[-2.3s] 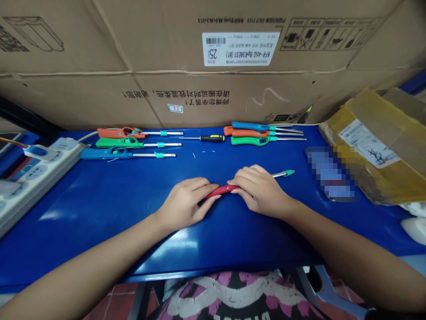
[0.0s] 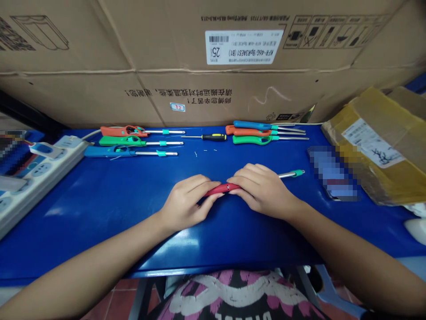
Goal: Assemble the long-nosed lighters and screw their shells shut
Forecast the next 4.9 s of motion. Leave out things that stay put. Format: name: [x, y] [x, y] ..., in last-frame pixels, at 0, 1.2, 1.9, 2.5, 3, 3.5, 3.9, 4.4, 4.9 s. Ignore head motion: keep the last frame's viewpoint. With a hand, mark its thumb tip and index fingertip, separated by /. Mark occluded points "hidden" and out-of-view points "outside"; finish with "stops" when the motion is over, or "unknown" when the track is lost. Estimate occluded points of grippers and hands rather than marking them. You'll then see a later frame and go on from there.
red long-nosed lighter: [228, 188] [228, 185] [229, 175] [221, 176] [225, 176] [227, 176] [226, 177] [237, 164] [233, 169]
left hand: [221, 196]/[225, 187] [218, 193]/[223, 182] [211, 184]/[214, 177] [213, 185]/[210, 189] [220, 186]/[215, 196] [223, 187]/[221, 192] [222, 190]/[221, 182] [220, 188]/[217, 169] [216, 190]/[215, 174]
right hand: [231, 192]/[230, 184] [233, 189]/[228, 181] [245, 176]/[245, 175] [266, 146]/[267, 142] [251, 156]/[245, 158] [245, 163]/[241, 163] [245, 163]/[243, 164] [259, 151]/[258, 156] [255, 157]/[253, 159]

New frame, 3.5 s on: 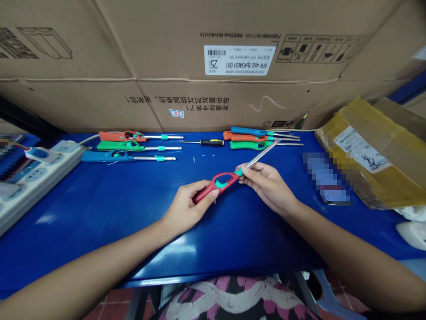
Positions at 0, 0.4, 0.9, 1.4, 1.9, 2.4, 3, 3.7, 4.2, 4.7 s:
red long-nosed lighter: [224, 181] [224, 182] [234, 169] [230, 174] [231, 174] [233, 174] [230, 185] [232, 188] stops
black and yellow screwdriver: [206, 142] [206, 142] [206, 142] [206, 142] [206, 142] [206, 142] [206, 142] [205, 144] [238, 130] [242, 137]
left hand: [221, 193]/[219, 197] [220, 195]/[219, 187] [218, 193]/[215, 174] [214, 195]/[213, 179] [216, 195]/[218, 175] [213, 186]/[210, 173] [212, 193]/[214, 179] [214, 196]/[216, 180] [208, 184]/[213, 179] [209, 158]/[213, 156]
right hand: [242, 168]/[238, 169] [242, 169]/[240, 169] [256, 157]/[255, 162] [252, 163]/[250, 164] [250, 162]/[249, 165] [252, 157]/[256, 164] [238, 181]/[235, 179] [216, 147]/[211, 141] [241, 138]/[237, 141] [245, 144]/[244, 139]

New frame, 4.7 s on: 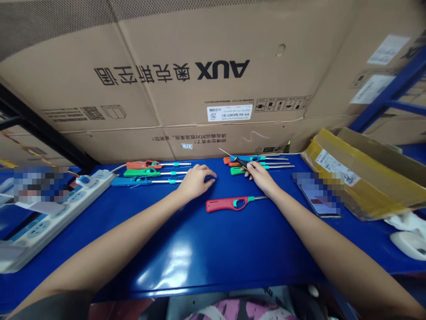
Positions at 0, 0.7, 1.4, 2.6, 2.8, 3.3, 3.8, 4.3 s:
black and yellow screwdriver: [238, 161] [234, 164] [233, 176] [227, 180] [227, 180] [232, 177] [237, 175] [228, 181]
small silver screw: [215, 181] [214, 187] [207, 196] [208, 197] [209, 198] [213, 194] [220, 194] [213, 202]
left hand: [212, 179]/[216, 178] [215, 182]/[213, 186] [206, 194]/[205, 191] [208, 197]/[203, 193] [208, 198]/[203, 194] [210, 198]/[206, 185] [211, 200]/[210, 200] [214, 204]/[217, 205]
right hand: [241, 166]/[241, 163] [242, 165]/[243, 165] [246, 168]/[247, 173] [242, 175]/[245, 176] [242, 175]/[245, 175] [249, 169]/[251, 170] [253, 166]/[255, 167] [244, 172]/[247, 173]

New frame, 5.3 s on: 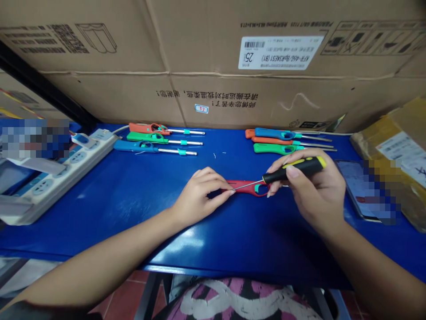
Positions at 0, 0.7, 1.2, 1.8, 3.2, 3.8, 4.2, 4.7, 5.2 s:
red long-nosed lighter: [252, 188] [253, 189] [256, 199] [255, 199] [256, 201] [262, 202] [256, 203] [257, 202] [261, 201]
black and yellow screwdriver: [274, 177] [276, 168] [268, 191] [265, 192] [262, 193] [247, 195] [250, 197] [258, 193] [254, 190]
left hand: [233, 193]/[234, 192] [233, 198]/[234, 184] [247, 217]/[243, 200] [247, 218]/[243, 199] [248, 219]/[243, 203] [246, 215]/[242, 207] [246, 213]/[241, 206] [247, 215]/[239, 207] [247, 215]/[243, 205]
right hand: [287, 170]/[290, 163] [291, 161]/[292, 150] [266, 192]/[271, 170] [261, 196]/[266, 173] [266, 198]/[261, 174] [242, 204]/[223, 172] [254, 200]/[226, 169] [244, 199]/[241, 182] [253, 200]/[236, 172]

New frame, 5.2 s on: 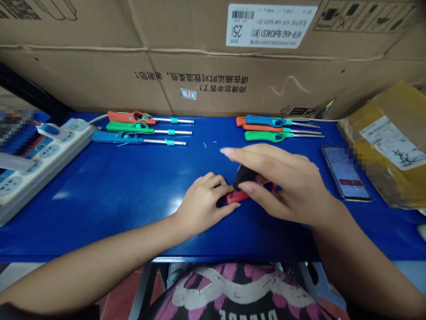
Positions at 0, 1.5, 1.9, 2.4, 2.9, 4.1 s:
black and yellow screwdriver: [243, 177] [243, 180] [242, 183] [245, 186] [244, 186] [244, 181]
right hand: [242, 187]/[225, 158] [249, 190]/[223, 161] [249, 188]/[222, 168] [243, 193]/[230, 180] [238, 198]/[224, 169] [248, 188]/[223, 164]

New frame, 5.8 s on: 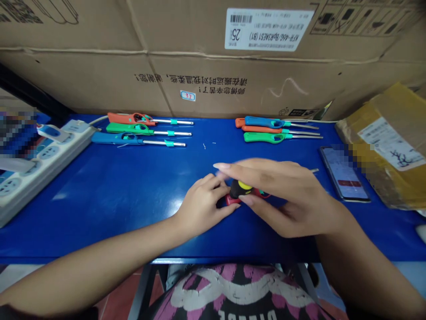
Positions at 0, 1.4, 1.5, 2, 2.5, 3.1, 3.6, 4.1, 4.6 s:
red long-nosed lighter: hidden [251, 188] [250, 188] [245, 188] [242, 190] [239, 165] [276, 119] [274, 115] [274, 115]
black and yellow screwdriver: [240, 188] [241, 182] [255, 169] [250, 134] [219, 133] [221, 130] stops
right hand: [241, 199]/[217, 175] [248, 187]/[230, 172] [264, 169]/[255, 149] [254, 142]/[269, 138] [227, 139]/[221, 131] [236, 190]/[232, 189] [227, 198]/[233, 198] [232, 193]/[233, 197] [233, 193]/[232, 197]

